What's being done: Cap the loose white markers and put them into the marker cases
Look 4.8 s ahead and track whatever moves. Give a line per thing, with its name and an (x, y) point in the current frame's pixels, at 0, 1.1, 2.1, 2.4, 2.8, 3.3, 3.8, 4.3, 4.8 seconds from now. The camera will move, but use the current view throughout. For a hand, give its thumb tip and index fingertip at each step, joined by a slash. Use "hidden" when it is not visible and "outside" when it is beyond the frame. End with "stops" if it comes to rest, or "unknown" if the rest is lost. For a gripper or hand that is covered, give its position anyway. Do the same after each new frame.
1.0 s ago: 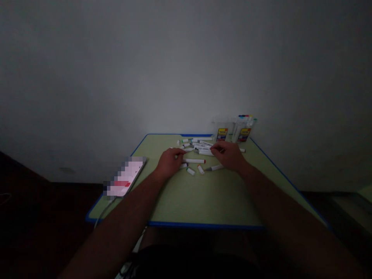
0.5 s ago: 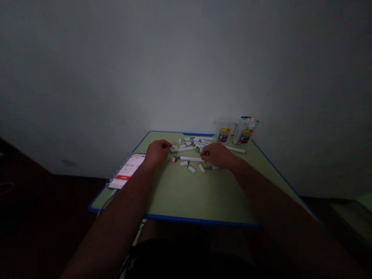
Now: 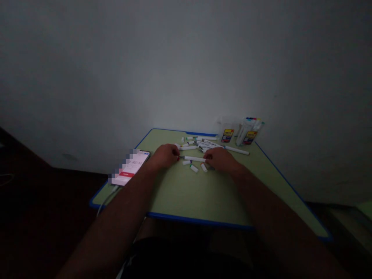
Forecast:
white marker with red end: (194, 159) (206, 146) (210, 137) (214, 140) (213, 143) stops
white cap with red end: (177, 158) (185, 146) (183, 142) (183, 141) (185, 145) (184, 143) stops
left hand: (177, 159)/(179, 157) (187, 147)/(188, 144) (186, 144)/(183, 140) (186, 143)/(184, 139) (188, 144)/(184, 140) (188, 145)/(183, 142) (187, 146)/(183, 142) (187, 146)/(184, 142) (186, 143)/(183, 140)
right hand: (208, 161)/(205, 160) (211, 151)/(209, 147) (209, 149)/(208, 147) (208, 146)/(209, 142) (210, 147)/(208, 142) (209, 151)/(208, 140) (209, 153)/(206, 142) stops

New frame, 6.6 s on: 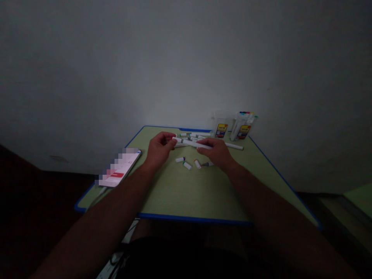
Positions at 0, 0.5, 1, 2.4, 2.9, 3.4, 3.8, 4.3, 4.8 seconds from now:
white marker with red end: (198, 145) (197, 147) (199, 143) (198, 145) (198, 148) (193, 147) (194, 147) (193, 145) (190, 143)
left hand: (177, 140)/(175, 137) (184, 145)/(180, 140) (181, 147)/(179, 142) (182, 146)/(179, 141) (186, 149)/(184, 142) (184, 141)/(188, 138) (172, 131)/(185, 138) (170, 132)/(183, 137) (165, 129)/(183, 135)

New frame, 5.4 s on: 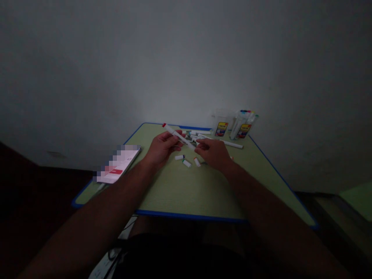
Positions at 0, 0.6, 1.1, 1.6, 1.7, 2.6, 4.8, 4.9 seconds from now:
white marker with red end: (185, 140) (179, 152) (185, 151) (197, 139) (197, 139) (198, 137) (244, 124) (244, 124)
white cap with red end: (168, 128) (192, 135) (198, 140) (211, 133) (212, 133) (215, 132) (250, 114) (250, 114)
left hand: (181, 138)/(181, 133) (188, 141)/(186, 151) (191, 148)/(192, 149) (187, 144)/(187, 142) (186, 142)/(186, 140) (184, 140)/(181, 139) (179, 145)/(176, 147) (180, 146)/(177, 147)
right hand: (196, 149)/(195, 141) (199, 140)/(197, 136) (200, 138)/(200, 137) (211, 130)/(212, 131) (214, 128)/(215, 129) (218, 127)/(219, 129) (252, 111)/(254, 108) (251, 111)/(255, 109)

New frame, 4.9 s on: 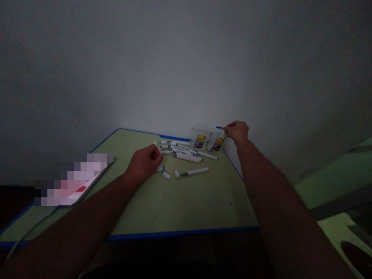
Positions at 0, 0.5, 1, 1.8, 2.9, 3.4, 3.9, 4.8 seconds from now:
left hand: (160, 157)/(157, 159) (161, 157)/(157, 159) (161, 157)/(157, 159) (161, 157)/(158, 160) (151, 155)/(155, 155) (139, 145)/(140, 144) (158, 156)/(159, 155) (171, 177)/(177, 175)
right hand: (224, 128)/(227, 127) (222, 131)/(224, 129) (222, 130)/(222, 129) (230, 128)/(228, 125) (200, 149)/(198, 149) (199, 167)/(195, 165) (197, 171)/(195, 170) (195, 169)/(193, 165)

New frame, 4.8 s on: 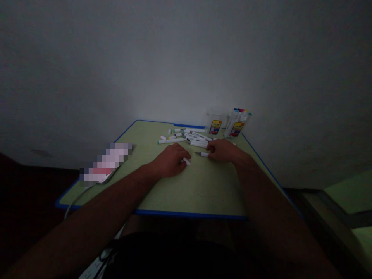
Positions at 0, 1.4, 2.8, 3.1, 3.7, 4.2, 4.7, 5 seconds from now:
white marker with orange end: (209, 154) (204, 142) (210, 143) (204, 143) (202, 144) stops
white cap with orange end: (187, 161) (174, 141) stops
left hand: (185, 162)/(191, 161) (175, 144)/(174, 140) stops
right hand: (210, 156)/(207, 152) (204, 147)/(206, 143) (205, 135)/(209, 135) (200, 141)/(201, 136) (197, 149)/(200, 142) (196, 151)/(198, 145) (199, 148)/(197, 144) (199, 149)/(197, 145)

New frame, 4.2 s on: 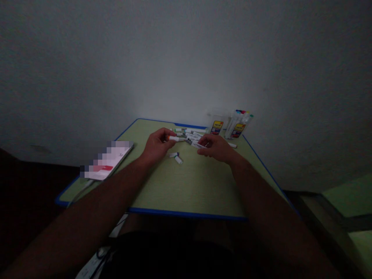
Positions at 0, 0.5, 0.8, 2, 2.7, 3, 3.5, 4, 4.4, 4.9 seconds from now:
white marker with orange end: (202, 146) (202, 145) (202, 146) (199, 147) (202, 139) (198, 141) (199, 138) (197, 145) stops
white cap with orange end: (173, 139) (174, 139) (175, 140) (181, 143) (180, 142) (179, 144) (176, 139) (180, 142) stops
left hand: (176, 141)/(175, 137) (176, 143)/(176, 137) (177, 143)/(176, 138) (180, 144)/(183, 139) (178, 144)/(181, 143) (177, 146)/(182, 143) (175, 143)/(177, 137) (182, 146)/(181, 140) stops
right hand: (197, 152)/(199, 146) (200, 148)/(198, 144) (200, 149)/(198, 145) (199, 147)/(196, 145) (201, 141)/(205, 136) (199, 146)/(198, 137) (200, 143)/(201, 136) (199, 148)/(198, 144) stops

